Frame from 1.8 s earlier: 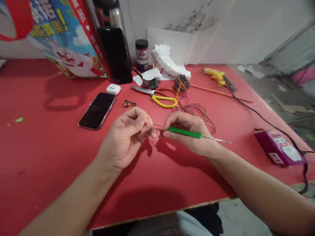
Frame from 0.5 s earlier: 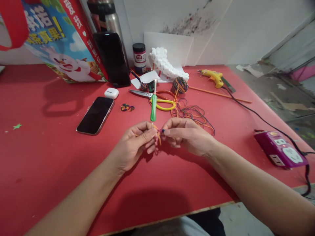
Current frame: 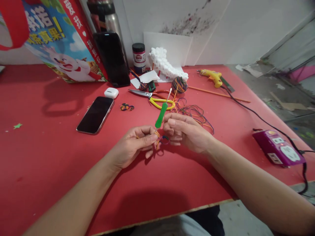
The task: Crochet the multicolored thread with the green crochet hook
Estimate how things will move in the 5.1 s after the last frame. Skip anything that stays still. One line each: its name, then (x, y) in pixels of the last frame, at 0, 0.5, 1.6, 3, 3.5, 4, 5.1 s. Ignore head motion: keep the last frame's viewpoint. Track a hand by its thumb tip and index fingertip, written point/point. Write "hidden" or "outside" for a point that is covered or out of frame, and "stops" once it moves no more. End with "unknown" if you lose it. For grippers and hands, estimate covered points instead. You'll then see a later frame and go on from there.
green crochet hook: (161, 115) (176, 116) (160, 123) (139, 111) stops
scissors with yellow and red handles: (155, 98) (155, 98) (155, 98) hidden hidden hidden (202, 123)
small crocheted thread piece: (161, 138) (165, 133) (147, 121) (129, 109) (129, 110) (136, 113) (140, 89)
left hand: (163, 135)/(155, 145) (164, 133)/(160, 126) (150, 123)/(142, 127) (133, 111)/(128, 116) (131, 113)/(128, 113) (141, 116)/(135, 118) (140, 87)/(139, 83)
right hand: (165, 123)/(165, 126) (169, 118)/(170, 124) (160, 121)/(149, 116) unknown

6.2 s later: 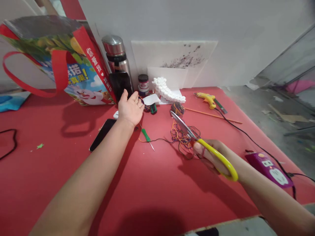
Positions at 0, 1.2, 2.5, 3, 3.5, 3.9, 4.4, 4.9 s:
scissors with yellow and red handles: (198, 140) (151, 119) stops
multicolored thread: (185, 136) (192, 146) (190, 153) (193, 154) (192, 155) (188, 152) (169, 143) (190, 146)
left hand: (127, 88)/(140, 90) (149, 140)/(148, 143) (155, 156)/(154, 149) (126, 132)/(124, 127) (128, 134)/(126, 131) (156, 154)/(152, 153) (149, 144)/(148, 145) (157, 149)/(156, 147)
right hand: (190, 143)/(199, 157) (147, 139)/(148, 145) (148, 141)/(145, 139) outside unknown

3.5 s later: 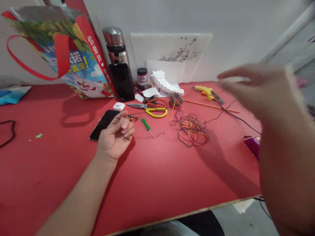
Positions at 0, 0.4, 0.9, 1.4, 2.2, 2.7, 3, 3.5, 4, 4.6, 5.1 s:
multicolored thread: (190, 128) (187, 127) (168, 124) (188, 123) (190, 125) (189, 124) (190, 125) (189, 125) stops
left hand: (127, 117)/(125, 113) (154, 133)/(151, 135) (148, 129)/(147, 130) (156, 131)/(155, 131) (141, 119)/(144, 119) (148, 124)/(151, 124) (148, 124)/(154, 125) (149, 123)/(156, 127) unknown

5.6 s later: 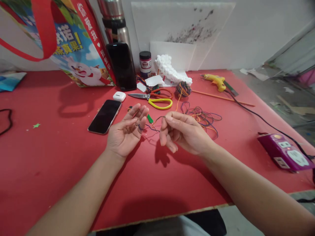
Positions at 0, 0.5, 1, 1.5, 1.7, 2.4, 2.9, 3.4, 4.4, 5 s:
multicolored thread: (200, 118) (174, 114) (199, 117) (197, 117) (170, 122) (168, 125) (164, 118) (196, 119) (194, 123) (196, 113)
left hand: (138, 121)/(138, 102) (144, 120)/(147, 110) (146, 115)/(154, 105) (133, 119)/(134, 98) (145, 120)/(153, 114) (157, 118)/(171, 133) (153, 121)/(173, 120) (145, 111)/(157, 101) (153, 122)/(154, 120) (161, 131)/(151, 128)
right hand: (166, 117)/(166, 129) (185, 97)/(183, 110) (173, 123)/(173, 140) (164, 138)/(173, 148) (183, 112)/(184, 125) (184, 106)/(181, 111) (175, 104)/(171, 110) (162, 119)/(162, 122) (150, 145)/(142, 148) (164, 119)/(161, 123)

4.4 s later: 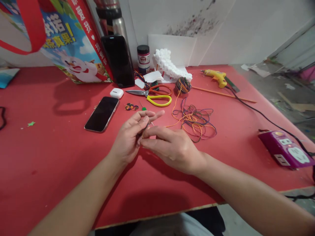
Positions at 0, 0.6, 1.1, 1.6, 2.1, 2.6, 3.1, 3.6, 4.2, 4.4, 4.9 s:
multicolored thread: (193, 120) (195, 110) (194, 120) (194, 119) (196, 117) (196, 115) (192, 119) (192, 121) (188, 120) (193, 120) (197, 118)
left hand: (151, 119)/(153, 117) (159, 129)/(149, 126) (138, 113)/(152, 116) (141, 111)/(162, 116) (157, 114)/(154, 130) (161, 122)/(158, 130) (154, 119)/(154, 119) (156, 123)/(155, 115) (144, 119)/(141, 110) (145, 119)/(141, 109) (153, 124)/(153, 113)
right hand: (148, 144)/(140, 146) (162, 117)/(160, 120) (154, 138)/(148, 142) (155, 136)/(147, 136) (158, 128)/(156, 131) (159, 124)/(158, 126) (150, 142)/(142, 145) (147, 147)/(140, 150) (152, 141)/(147, 143) (156, 128)/(153, 121) (165, 119)/(160, 112)

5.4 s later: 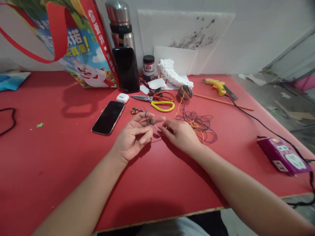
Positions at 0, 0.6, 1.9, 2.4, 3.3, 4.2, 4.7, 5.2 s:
green crochet hook: (150, 121) hidden (186, 129) (173, 141) (184, 144) (191, 132) (189, 135) (189, 130)
multicolored thread: (198, 125) (193, 122) (187, 115) (194, 125) (193, 122) (190, 117) stops
left hand: (153, 127)/(151, 118) (149, 131)/(151, 119) (155, 134)/(161, 121) (160, 128)/(158, 117) (157, 128)/(156, 118) (154, 133)/(161, 121) (160, 133)/(166, 126) (159, 138)/(167, 128)

